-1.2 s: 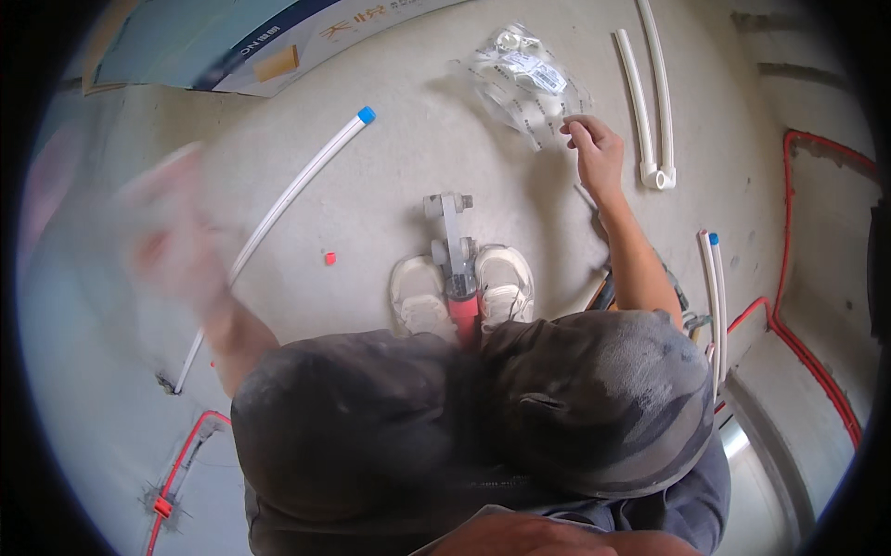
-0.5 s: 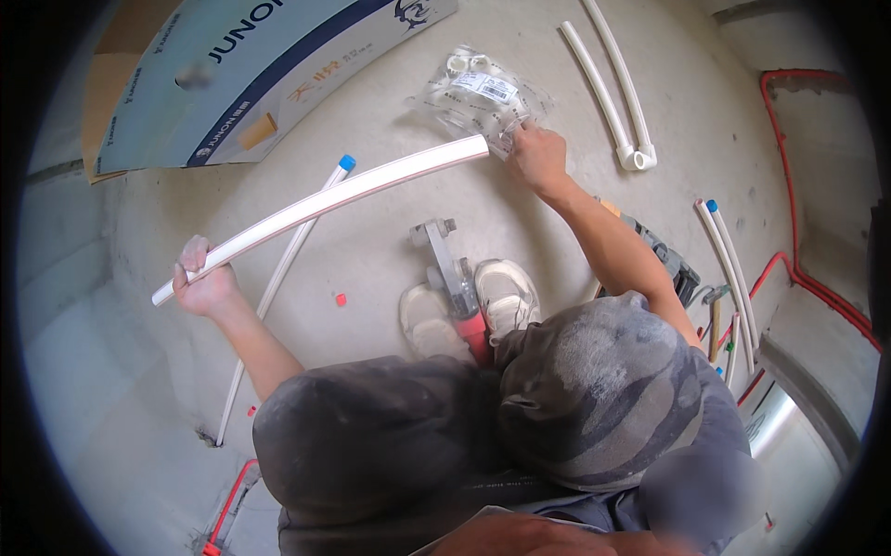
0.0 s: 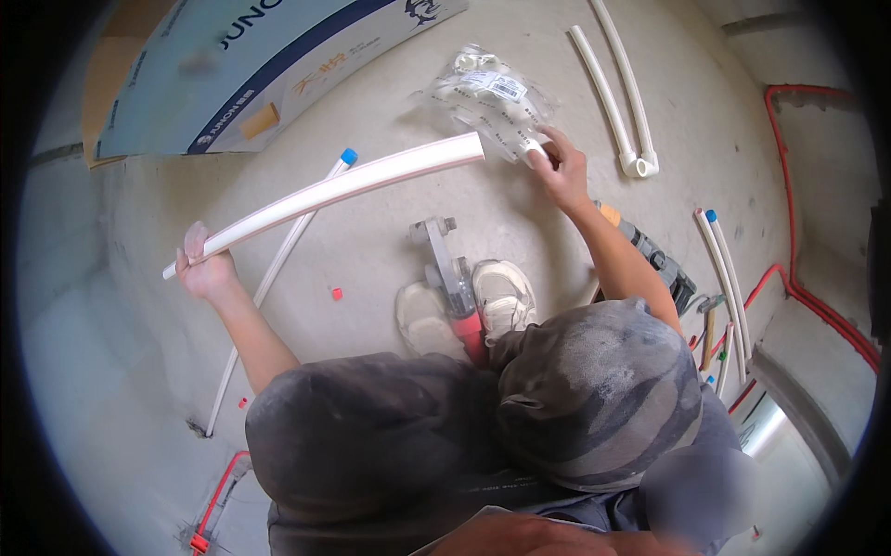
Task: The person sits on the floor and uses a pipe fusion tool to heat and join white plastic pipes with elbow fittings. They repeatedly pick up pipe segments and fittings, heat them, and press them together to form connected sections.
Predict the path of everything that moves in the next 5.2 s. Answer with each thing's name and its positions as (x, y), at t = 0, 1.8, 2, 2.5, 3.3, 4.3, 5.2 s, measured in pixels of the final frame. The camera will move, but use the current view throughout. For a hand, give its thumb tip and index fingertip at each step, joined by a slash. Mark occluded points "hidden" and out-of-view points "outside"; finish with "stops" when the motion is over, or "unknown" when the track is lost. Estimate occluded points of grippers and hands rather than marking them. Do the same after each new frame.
white plastic pipe with red stripe: (309, 199) (271, 220) (252, 239) (249, 278) (275, 259) (265, 266) (286, 254)
white elbow fitting: (535, 149) (379, 243) (355, 267) (401, 269) (416, 257) (471, 203) (462, 227)
left hand: (176, 255)/(187, 254) (329, 234)/(298, 224) (327, 232)/(277, 234) (305, 243)/(235, 257) (342, 251)/(350, 231) (368, 240)/(335, 198) (411, 218)/(393, 212)
right hand: (533, 156)/(536, 137) (340, 272)/(328, 216) (324, 298)/(301, 234) (372, 278)/(346, 233) (388, 268)/(367, 229) (481, 139)/(446, 182) (433, 196)/(425, 177)

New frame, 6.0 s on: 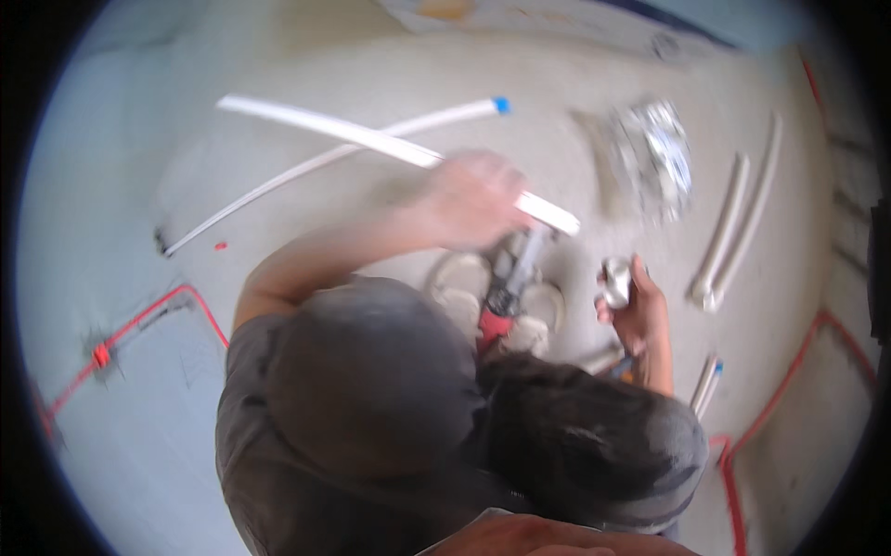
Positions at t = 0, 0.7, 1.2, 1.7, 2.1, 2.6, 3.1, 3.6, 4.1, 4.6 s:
white plastic pipe with red stripe: (404, 150) (389, 234) (361, 215) (362, 232) (378, 230) (383, 231) (385, 231) (382, 239) (384, 220) (395, 205)
white elbow fitting: (617, 282) (604, 298) (589, 315) (572, 308) (547, 284) (541, 291) (537, 310) (540, 304) (546, 284) (555, 284)
pipe fusion tool with red handle: (510, 275) (510, 275) (510, 275) (510, 275) (510, 275) (510, 275) (509, 292) (514, 289) (515, 269) (523, 263)
left hand: (520, 227)/(498, 203) (501, 253)/(466, 246) (446, 245)/(425, 230) (443, 265)/(420, 252) (455, 264)/(434, 250) (454, 269)/(433, 258) (454, 280)/(434, 267) (457, 282)/(440, 269) (459, 261)/(442, 248) (464, 254)/(442, 239)
right hand: (637, 255)/(607, 270) (522, 268)/(545, 235) (610, 322)/(562, 295) (588, 311)/(553, 297) (545, 287)/(536, 295) (536, 294)/(529, 297) (530, 317)/(529, 306) (535, 311)/(529, 297) (544, 290)/(530, 288) (548, 293)/(536, 289)

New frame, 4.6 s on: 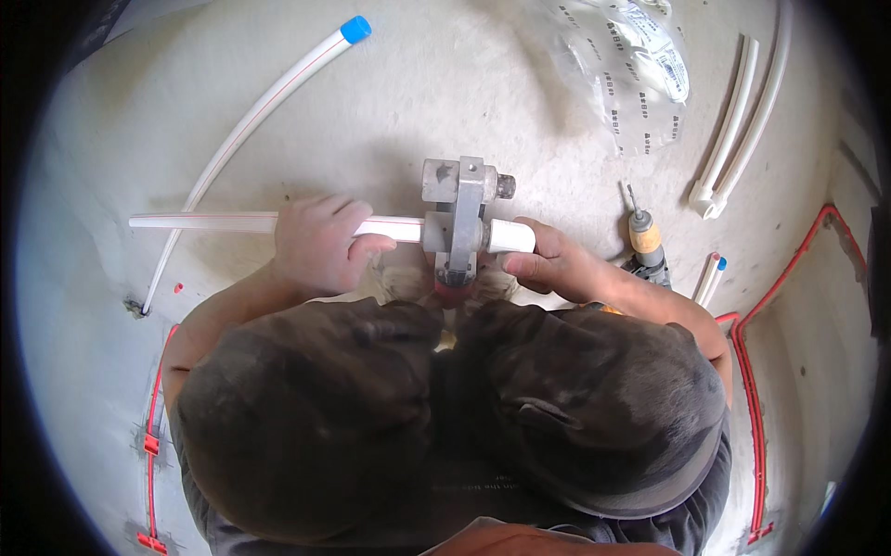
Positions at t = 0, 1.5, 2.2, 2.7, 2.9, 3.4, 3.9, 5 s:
white plastic pipe with red stripe: (281, 222) (281, 228) (281, 236) (286, 243) (286, 244) (289, 260) (291, 245) (294, 250)
white elbow fitting: (512, 238) (506, 245) (500, 252) (501, 255) (499, 258) (491, 254) (497, 235) (495, 253)
pipe fusion tool with red handle: (462, 234) (471, 241) (464, 249) (465, 252) (466, 256) (459, 260) (462, 246) (464, 252)
left hand: (385, 240)/(353, 233) (399, 250)/(365, 241) (397, 258)/(367, 248) (399, 261)/(370, 252) (404, 265)/(375, 253) (409, 260)/(389, 241) (412, 246)/(384, 239) (415, 261)/(390, 251)
right hand: (503, 263)/(492, 241) (494, 278)/(470, 246) (485, 290)/(476, 243) (487, 293)/(472, 259) (493, 295)/(470, 264) (490, 285)/(466, 264) (488, 256)/(489, 226) (485, 274)/(485, 243)

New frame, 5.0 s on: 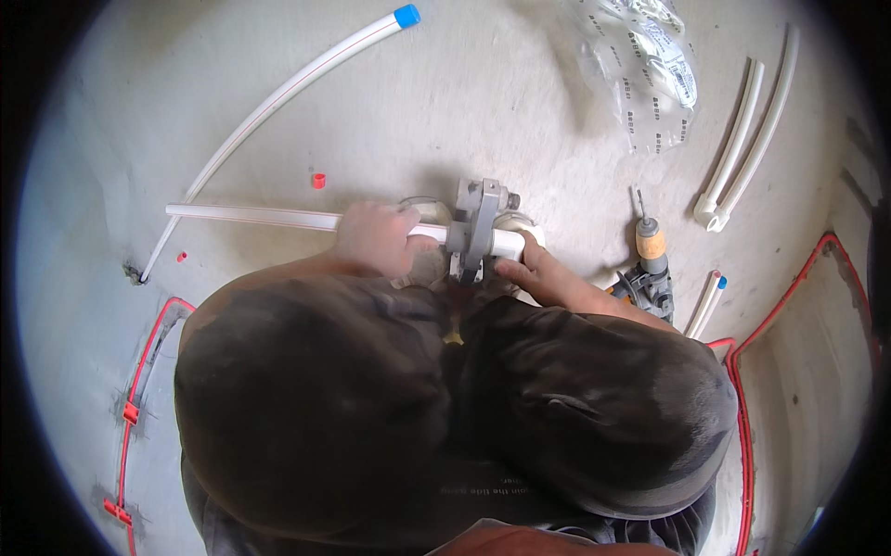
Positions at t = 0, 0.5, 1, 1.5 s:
right hand: (495, 265)/(497, 237) (499, 259)/(498, 230) (499, 253)/(497, 233) (500, 245)/(503, 231)

